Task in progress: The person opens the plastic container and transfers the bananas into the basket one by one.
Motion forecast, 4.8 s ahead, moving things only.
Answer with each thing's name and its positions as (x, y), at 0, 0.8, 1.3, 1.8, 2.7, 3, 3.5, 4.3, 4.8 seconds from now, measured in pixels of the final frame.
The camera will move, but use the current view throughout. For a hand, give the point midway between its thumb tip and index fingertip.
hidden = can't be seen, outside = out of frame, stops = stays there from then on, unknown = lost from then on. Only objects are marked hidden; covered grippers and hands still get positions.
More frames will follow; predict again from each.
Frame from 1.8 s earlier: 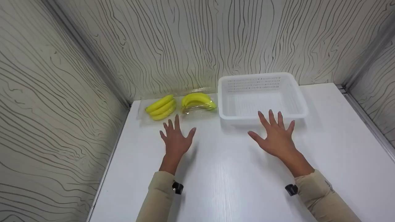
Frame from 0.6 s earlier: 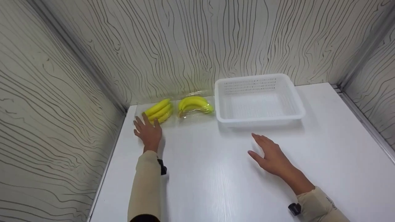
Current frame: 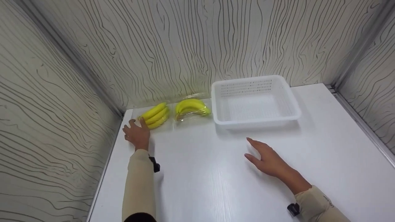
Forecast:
clear plastic clamshell container: (152, 117) (151, 120) (151, 126) (152, 128) (154, 141) (160, 145) (167, 145) (183, 148) (199, 153)
bunch of three yellow bananas: (156, 116) (154, 119) (154, 125) (156, 128) (158, 140) (164, 144) (170, 144) (186, 147) (201, 153)
left hand: (143, 125) (139, 130) (136, 132) (140, 134) (143, 148) (148, 152) (157, 153) (173, 155) (188, 161)
right hand: (251, 152) (218, 146) (215, 145) (201, 144) (185, 145) (184, 144) (188, 143) (205, 146) (221, 151)

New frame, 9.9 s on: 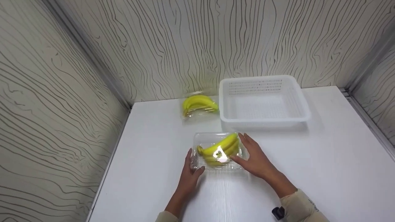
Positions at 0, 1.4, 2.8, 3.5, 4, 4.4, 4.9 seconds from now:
right hand: (240, 150) (220, 159) (222, 155) (224, 155) (230, 153) (234, 142) (239, 125)

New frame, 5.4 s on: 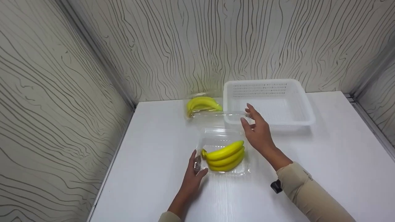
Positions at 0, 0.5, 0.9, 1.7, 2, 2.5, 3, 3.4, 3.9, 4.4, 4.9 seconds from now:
right hand: (249, 117) (250, 118) (256, 122) (230, 156) (229, 158) (228, 161) (227, 164) stops

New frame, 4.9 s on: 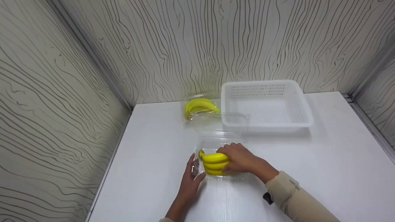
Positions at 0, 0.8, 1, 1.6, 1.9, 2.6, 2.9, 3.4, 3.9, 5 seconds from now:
bunch of three yellow bananas: (220, 163) (219, 163) (219, 161) (221, 151) (228, 144) (261, 118) (279, 104) (284, 94) (279, 105) (279, 109)
right hand: (225, 168) (226, 168) (226, 168) (230, 159) (237, 153) (270, 128) (289, 113) (291, 100) (286, 107) (289, 108)

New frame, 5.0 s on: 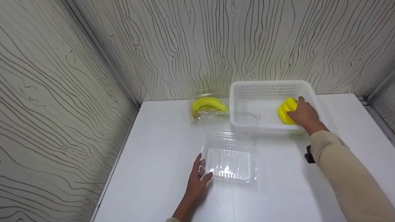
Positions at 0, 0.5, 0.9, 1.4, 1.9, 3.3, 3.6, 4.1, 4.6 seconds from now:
clear plastic clamshell container: (229, 150) (228, 149) (228, 149) (229, 150) (229, 150) (211, 147) (205, 144) (196, 141) (184, 137)
left hand: (211, 168) (211, 168) (211, 168) (211, 168) (212, 168) (194, 168) (189, 166) (180, 163) (167, 162)
right hand: (300, 110) (298, 106) (287, 121) (260, 159) (254, 170) (235, 165) (229, 162) (219, 159) (207, 156)

